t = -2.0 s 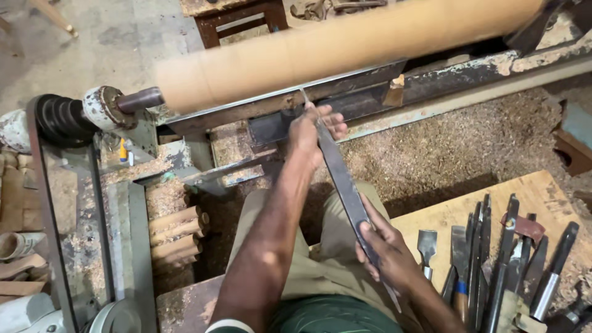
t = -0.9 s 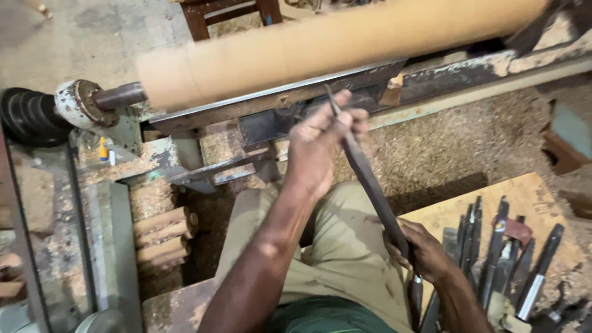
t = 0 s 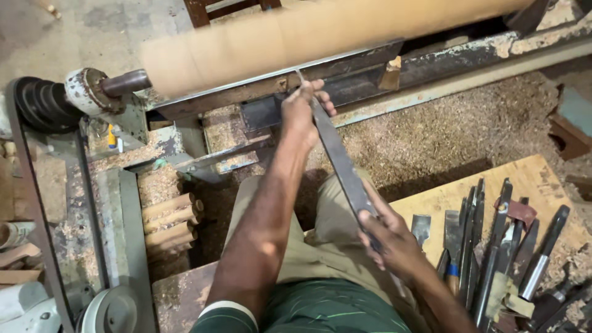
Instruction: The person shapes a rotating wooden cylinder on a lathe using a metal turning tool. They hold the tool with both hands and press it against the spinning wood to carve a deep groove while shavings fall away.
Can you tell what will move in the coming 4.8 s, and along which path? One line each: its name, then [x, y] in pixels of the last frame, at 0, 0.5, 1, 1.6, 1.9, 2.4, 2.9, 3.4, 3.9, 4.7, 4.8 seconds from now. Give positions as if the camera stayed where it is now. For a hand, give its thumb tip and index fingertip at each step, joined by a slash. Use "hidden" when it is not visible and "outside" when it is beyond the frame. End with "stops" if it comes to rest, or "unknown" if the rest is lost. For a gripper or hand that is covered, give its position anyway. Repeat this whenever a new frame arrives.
long flat metal turning tool: [350, 181] [334, 161] [324, 160] [317, 157] [316, 158] [318, 156] [319, 154] [317, 152] stops
left hand: [303, 93]/[320, 93] [300, 69]/[308, 67] [292, 69]/[300, 67] [288, 68]/[296, 66] [286, 66]/[295, 66] [286, 65]/[296, 63] [288, 65]/[296, 63] [285, 63]/[295, 61] stops
right hand: [361, 226]/[366, 191] [339, 179]/[345, 150] [324, 181]/[333, 153] [317, 178]/[328, 150] [315, 177]/[325, 149] [316, 174]/[328, 146] [319, 171]/[328, 144] [317, 168]/[328, 141] [314, 165]/[326, 138] stops

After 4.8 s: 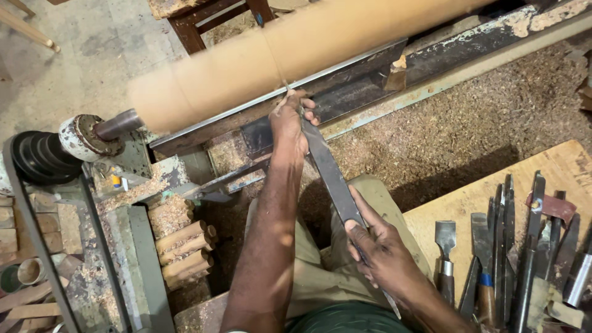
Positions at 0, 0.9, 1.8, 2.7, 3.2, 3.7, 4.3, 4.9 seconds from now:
left hand: [294, 93]/[305, 92] [302, 96]/[309, 98] [291, 85]/[305, 95] [292, 81]/[302, 88] [293, 81]/[300, 87] [299, 88]/[306, 93] [304, 89]/[307, 90] [296, 84]/[307, 89]
right hand: [345, 226]/[352, 187] [352, 243]/[358, 200] [347, 232]/[354, 191] [345, 223]/[352, 184] [344, 222]/[350, 182] [354, 230]/[358, 189] [359, 224]/[361, 185] [354, 222]/[357, 183]

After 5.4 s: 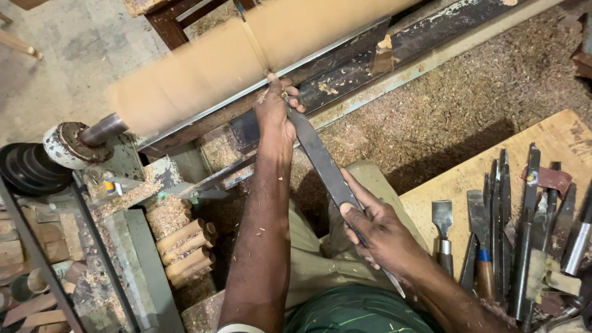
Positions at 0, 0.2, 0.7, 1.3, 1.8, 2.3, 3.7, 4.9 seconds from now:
long flat metal turning tool: [334, 181] [335, 179] [335, 176] [331, 174] [325, 179] [319, 177] [310, 188] [309, 193]
left hand: [271, 74]/[288, 81] [269, 72]/[286, 82] [269, 70]/[285, 81] [268, 67]/[281, 75] [265, 71]/[284, 81] [259, 69]/[271, 76] [260, 73]/[267, 76] [258, 75]/[267, 81]
right hand: [341, 212]/[342, 172] [343, 211]/[344, 169] [343, 205]/[343, 166] [339, 202]/[340, 163] [331, 210]/[334, 169] [323, 209]/[327, 168] [308, 224]/[320, 177] [304, 230]/[312, 185]

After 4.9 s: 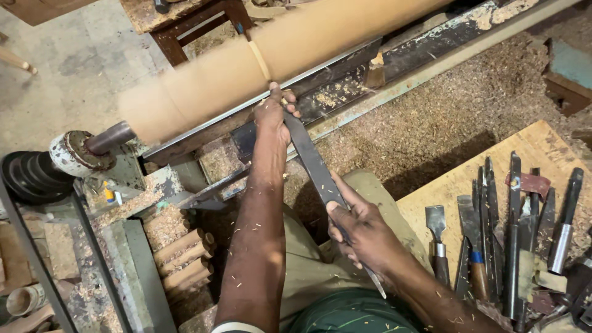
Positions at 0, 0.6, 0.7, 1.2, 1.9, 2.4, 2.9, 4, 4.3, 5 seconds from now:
long flat metal turning tool: [325, 185] [339, 188] [349, 197] [302, 256] [205, 272] [195, 276] [197, 274] [201, 271] [197, 275] [193, 272]
left hand: [275, 82]/[282, 88] [282, 85]/[289, 92] [283, 92]/[294, 99] [217, 155]/[232, 153] [164, 160]/[173, 161] [154, 162]/[170, 165] [153, 162]/[171, 165] [159, 162]/[174, 164] [150, 162]/[171, 164] [146, 160]/[169, 164]
right hand: [329, 210]/[332, 173] [352, 219]/[350, 186] [364, 221]/[359, 197] [304, 300]/[303, 251] [166, 319]/[183, 266] [157, 322]/[175, 268] [160, 321]/[177, 269] [161, 325]/[181, 274] [155, 323]/[176, 270] [153, 317]/[173, 266]

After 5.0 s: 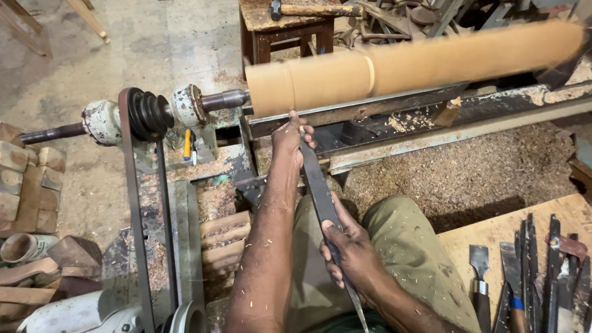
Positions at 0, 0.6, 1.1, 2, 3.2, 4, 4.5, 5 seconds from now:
long flat metal turning tool: [325, 213] [321, 220] [320, 219] [321, 215] [326, 215] [320, 211] [311, 220] [314, 215]
right hand: [325, 226]/[332, 194] [318, 234]/[328, 200] [317, 233]/[327, 199] [319, 226]/[329, 195] [325, 229]/[334, 195] [317, 223]/[325, 191] [304, 235]/[314, 200] [307, 226]/[317, 193]

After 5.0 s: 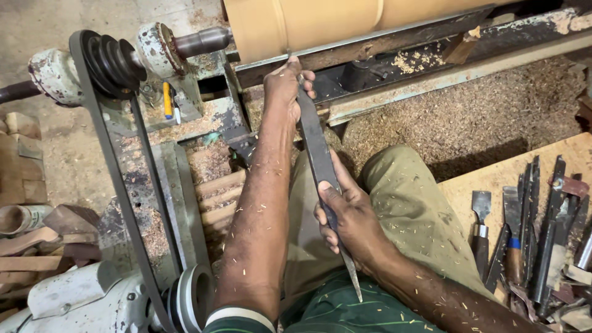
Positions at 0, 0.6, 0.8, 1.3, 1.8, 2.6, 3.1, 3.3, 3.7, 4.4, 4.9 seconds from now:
long flat metal turning tool: [324, 173] [324, 172] [324, 171] [324, 169] [325, 167] [325, 165] [325, 162] [326, 163] [332, 166] [330, 163] [326, 162]
left hand: [295, 57]/[304, 65] [294, 53]/[304, 65] [294, 53]/[303, 65] [293, 51]/[305, 62] [294, 50]/[304, 60] [294, 46]/[306, 58] [294, 48]/[301, 52] [295, 48]/[300, 51] [292, 51]/[305, 67] [289, 48]/[298, 56] [289, 49]/[299, 58]
right hand: [320, 188]/[328, 149] [320, 185]/[329, 148] [320, 185]/[329, 148] [322, 181]/[329, 145] [324, 181]/[331, 145] [325, 178]/[332, 141] [325, 175]/[333, 140] [326, 177]/[334, 138] [336, 182]/[342, 144] [331, 177]/[334, 138] [327, 179]/[335, 141]

